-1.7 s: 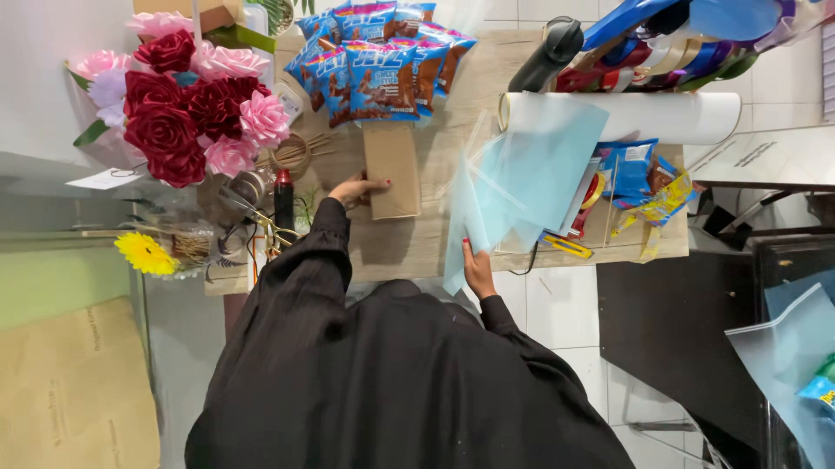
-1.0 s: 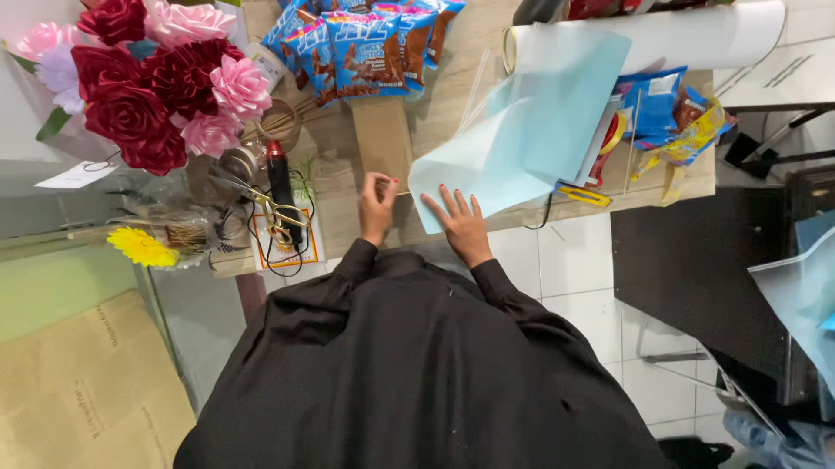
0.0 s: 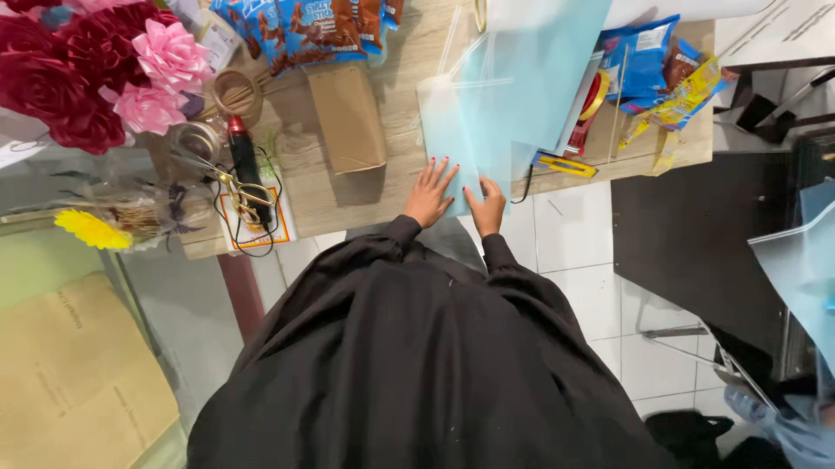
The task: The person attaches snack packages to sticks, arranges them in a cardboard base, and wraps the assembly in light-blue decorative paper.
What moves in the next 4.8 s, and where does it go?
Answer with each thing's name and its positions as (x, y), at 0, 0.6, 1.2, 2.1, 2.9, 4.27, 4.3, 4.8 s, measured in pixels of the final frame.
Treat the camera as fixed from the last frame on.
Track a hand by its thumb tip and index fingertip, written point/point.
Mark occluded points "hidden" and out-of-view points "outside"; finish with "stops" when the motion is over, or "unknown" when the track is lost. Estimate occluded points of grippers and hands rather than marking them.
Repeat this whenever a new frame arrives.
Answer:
blue snack packet bouquet with cardboard base: (330, 36) (330, 36) (330, 36) (330, 36) (330, 36) (330, 36) (330, 36) (325, 97)
left hand: (466, 198)/(475, 158) (475, 171)/(464, 133) (476, 177)/(487, 143) (462, 189)/(463, 147) (460, 193)/(453, 145) (443, 208)/(429, 142) (441, 205)/(426, 140) (430, 187)/(411, 125)
right hand: (458, 186)/(471, 175) (463, 193)/(461, 164) (472, 177)/(474, 148) (458, 171)/(452, 141) (456, 172)/(444, 141) (366, 132)/(392, 80) (358, 128)/(388, 77) (331, 194)/(355, 160)

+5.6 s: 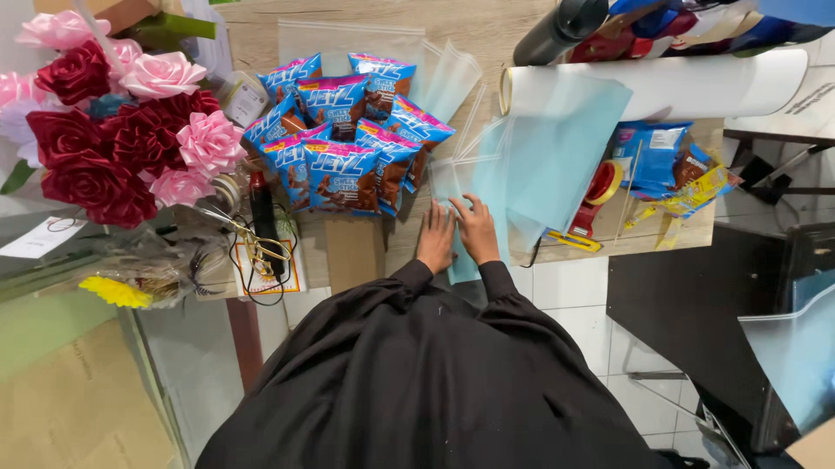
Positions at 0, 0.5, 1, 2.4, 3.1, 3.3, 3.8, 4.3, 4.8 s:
translucent light-blue wrapping sheet: (468, 208) (460, 206) (450, 190) (451, 188) (451, 189) (452, 189) (451, 190) (464, 208) (471, 208)
left hand: (462, 265)/(460, 204) (462, 261)/(460, 202) (466, 251)/(462, 203) (455, 245)/(462, 195) (449, 247)/(462, 195) (450, 247)/(463, 195) (452, 247)/(463, 195) (461, 260)/(463, 199) (465, 264)/(465, 202)
right hand: (455, 218)/(444, 194) (441, 112)/(437, 106) (421, 86)/(432, 88) (440, 92)/(454, 79) (439, 91)/(455, 78) (440, 93)/(455, 80) (439, 94)/(454, 79) (451, 137)/(463, 105) (460, 235)/(455, 207)

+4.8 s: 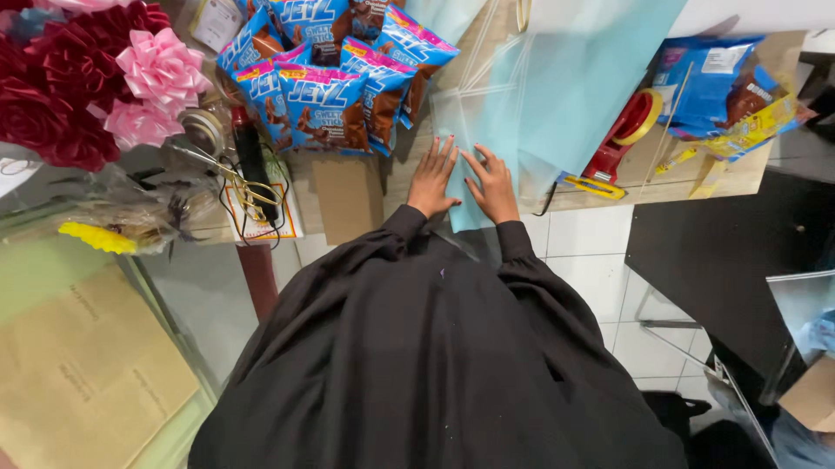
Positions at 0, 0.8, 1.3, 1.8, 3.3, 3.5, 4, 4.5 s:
left hand: (467, 212)/(468, 141) (465, 184)/(466, 117) (469, 187)/(468, 120) (477, 182)/(473, 123) (471, 195)/(467, 121) stops

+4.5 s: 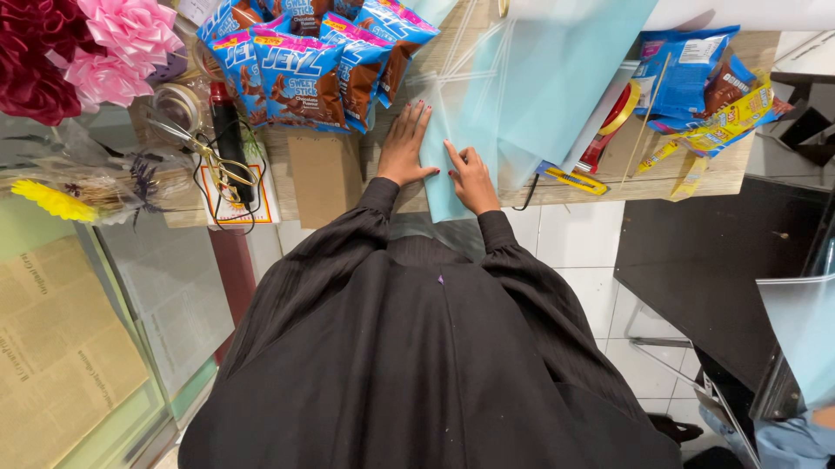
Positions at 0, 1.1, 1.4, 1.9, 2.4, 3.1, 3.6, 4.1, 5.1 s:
translucent light-blue wrapping sheet: (455, 134) (458, 138) (457, 140) (456, 138) (457, 139) (463, 147) (466, 146) (462, 154) (500, 129)
left hand: (446, 177)/(442, 100) (445, 184)/(442, 102) (447, 186)/(442, 103) (443, 187)/(439, 104) (444, 186)/(440, 105) (451, 200)/(457, 136) (453, 200)/(458, 136) (453, 200)/(459, 136) (452, 182)/(458, 134)
right hand: (446, 173)/(438, 134) (443, 193)/(438, 140) (442, 201)/(438, 144) (441, 202)/(436, 145) (442, 203)/(436, 144) (590, 179)/(592, 170) (592, 165)/(592, 171) (558, 184)/(558, 185) (546, 168)/(588, 157)

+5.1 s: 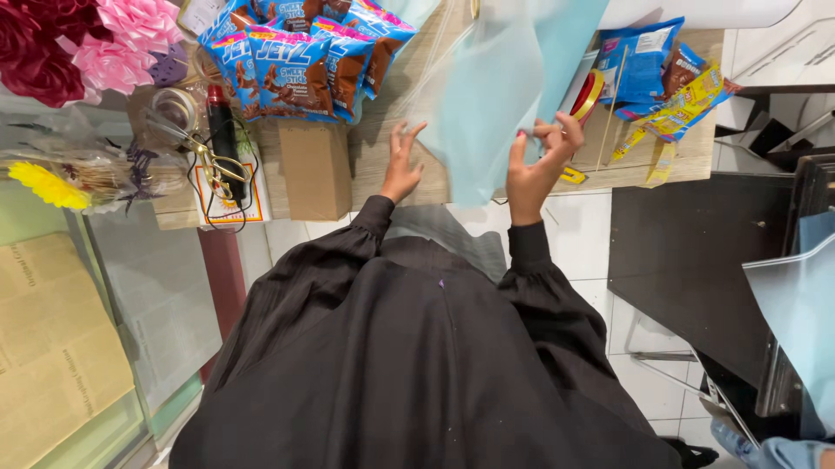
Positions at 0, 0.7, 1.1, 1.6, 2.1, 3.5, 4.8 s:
translucent light-blue wrapping sheet: (475, 115) (452, 141) (454, 133) (454, 132) (439, 133) stops
left hand: (434, 169)/(436, 119) (405, 137)/(410, 132) (437, 176)/(417, 130) (447, 184)/(445, 134) (428, 172)/(420, 131) (439, 173)/(420, 122) (437, 167)/(417, 111)
right hand: (518, 142)/(553, 124) (406, 187)/(411, 159) (453, 172)/(480, 144) (436, 178)/(448, 146) (422, 184)/(424, 151) (432, 174)/(424, 139) (435, 176)/(434, 140)

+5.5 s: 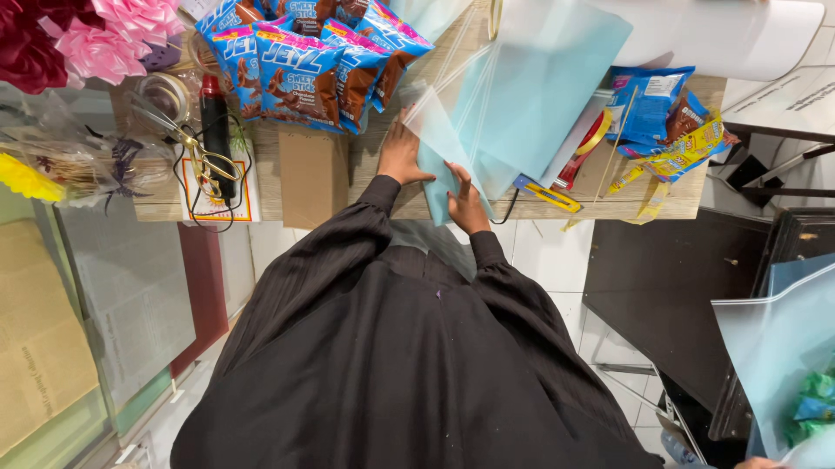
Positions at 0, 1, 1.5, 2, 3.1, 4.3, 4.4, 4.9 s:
left hand: (445, 186)/(423, 117) (443, 185)/(430, 103) (444, 187)/(430, 102) (443, 186)/(431, 101) (448, 181)/(433, 98) (436, 191)/(434, 101) (438, 194)/(435, 103) (457, 205)/(466, 143)
right hand: (444, 193)/(448, 158) (444, 183)/(485, 133) (458, 163)/(473, 134) (435, 172)/(429, 155) (426, 166)/(436, 154) (431, 184)/(423, 155) (440, 190)/(428, 163) (444, 201)/(437, 170)

